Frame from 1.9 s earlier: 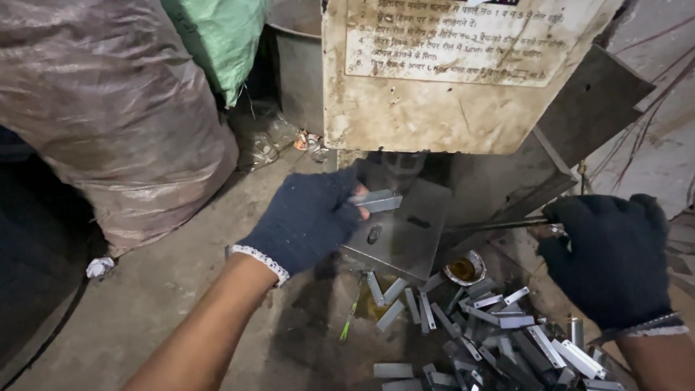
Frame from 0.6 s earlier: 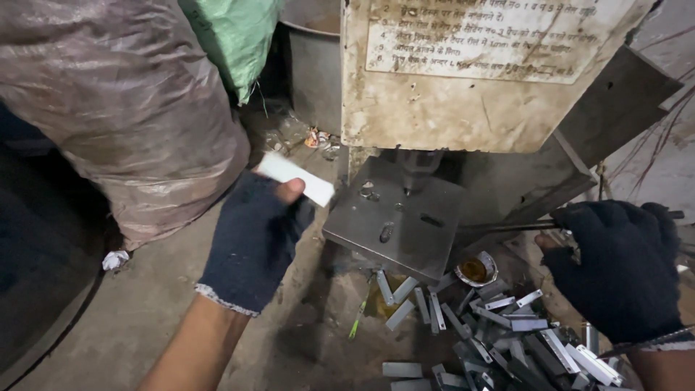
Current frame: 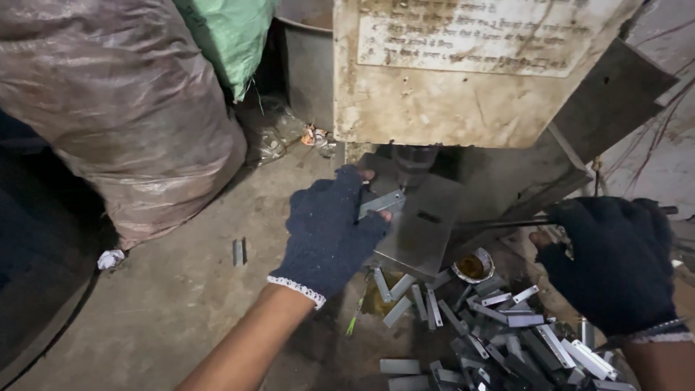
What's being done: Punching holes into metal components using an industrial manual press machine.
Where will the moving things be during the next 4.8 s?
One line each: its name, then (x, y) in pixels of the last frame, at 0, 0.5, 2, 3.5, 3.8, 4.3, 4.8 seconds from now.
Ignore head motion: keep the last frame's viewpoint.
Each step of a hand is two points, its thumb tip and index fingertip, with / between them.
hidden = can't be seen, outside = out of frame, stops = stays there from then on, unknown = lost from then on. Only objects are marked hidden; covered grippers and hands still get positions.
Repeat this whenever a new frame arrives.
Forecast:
long dark metal press lever: (556, 219) (523, 242) (570, 221) (554, 221) (524, 239) (505, 248) (491, 257)
small silver metal channel: (379, 205) (385, 199) (391, 194) (385, 203) (385, 201) stops
left hand: (386, 218)/(368, 174) (392, 211)/(375, 172) (392, 202)/(381, 185) (383, 220)/(369, 193) (381, 213)/(370, 185) (381, 206)/(366, 178) (378, 199)/(370, 168)
right hand: (544, 250)/(558, 220) (523, 271)/(535, 245) (561, 251)/(571, 223) (538, 261)/(555, 217) (513, 273)/(530, 240) (493, 281)/(513, 249) (482, 294)/(499, 255)

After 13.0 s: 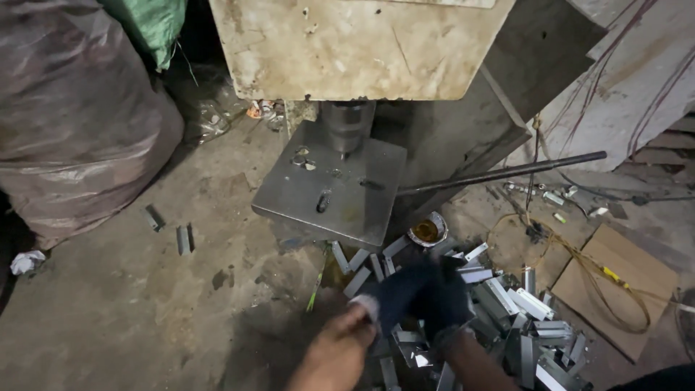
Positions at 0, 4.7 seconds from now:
left hand: (376, 366)/(369, 326) (339, 306)/(344, 291)

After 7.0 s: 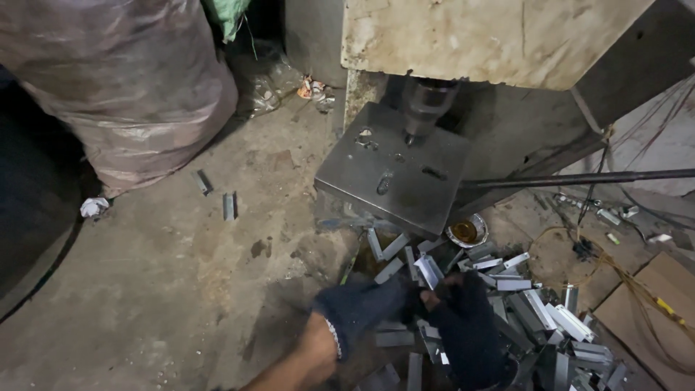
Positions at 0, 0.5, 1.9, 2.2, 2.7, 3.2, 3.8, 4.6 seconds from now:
long dark metal press lever: (583, 178) (583, 178) (583, 178) (591, 183) (537, 214) (534, 214) (504, 226) (496, 230)
small silver metal channel: (431, 274) (462, 247) (390, 163) (390, 163) (392, 161) (393, 166) (396, 155) (399, 156)
left hand: (391, 292)/(398, 301) (261, 216)/(278, 211) (371, 162)/(355, 152) (372, 173)/(376, 162) (375, 167)/(359, 163) (368, 177)/(357, 167) (378, 162)/(364, 139) (374, 160)/(362, 144)
right hand: (426, 297)/(442, 288) (455, 296)/(464, 278) (482, 176)/(489, 166) (564, 170)/(598, 169) (548, 214)/(554, 229) (540, 218)/(546, 227) (514, 231)/(514, 236) (504, 232)/(502, 238)

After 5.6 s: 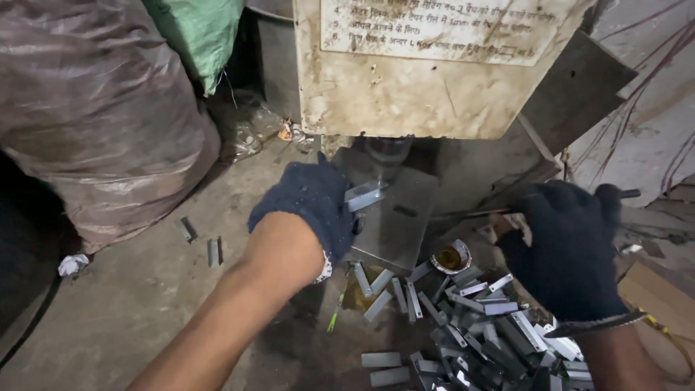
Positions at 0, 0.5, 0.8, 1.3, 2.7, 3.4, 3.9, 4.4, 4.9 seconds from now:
long dark metal press lever: (527, 207) (529, 206) (529, 208) (531, 207) (489, 232) (470, 244) (464, 247) (483, 237) (529, 210)
left hand: (348, 214)/(339, 199) (325, 210)/(331, 174) (339, 207)/(331, 187) (273, 174)/(295, 166) (346, 199)/(347, 212) (352, 188)/(344, 189) (352, 185)/(344, 186) (344, 211)/(347, 206) (348, 208)/(338, 185)
right hand: (498, 228)/(507, 208) (484, 227)/(496, 211) (487, 233)/(496, 209) (483, 233)/(500, 213) (471, 264)/(492, 231) (449, 274)/(468, 246) (448, 278)/(462, 247) (472, 265)/(482, 239) (497, 237)/(508, 212)

